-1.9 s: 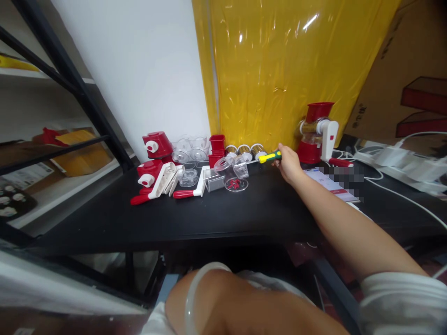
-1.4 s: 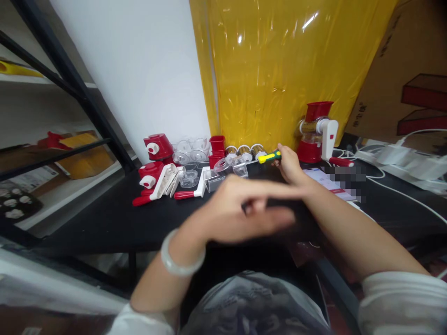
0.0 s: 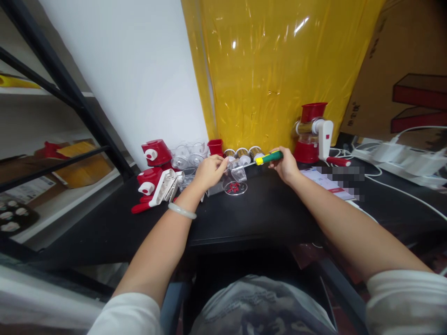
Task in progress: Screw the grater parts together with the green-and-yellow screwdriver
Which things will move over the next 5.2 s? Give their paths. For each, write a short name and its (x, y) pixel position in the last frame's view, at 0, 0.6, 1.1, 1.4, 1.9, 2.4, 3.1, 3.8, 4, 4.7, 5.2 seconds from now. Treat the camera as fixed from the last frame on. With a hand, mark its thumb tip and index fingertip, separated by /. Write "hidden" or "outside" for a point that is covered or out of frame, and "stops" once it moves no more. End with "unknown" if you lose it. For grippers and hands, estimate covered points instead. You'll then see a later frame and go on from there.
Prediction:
right hand: (277, 144)/(274, 153) (277, 144)/(274, 153) (273, 149)/(274, 153) (275, 142)/(273, 154) (275, 146)/(274, 153) (271, 151)/(274, 153) (272, 149)/(274, 154) (271, 145)/(273, 153) (272, 150)/(274, 153) (274, 147)/(274, 153) (271, 150)/(273, 153)

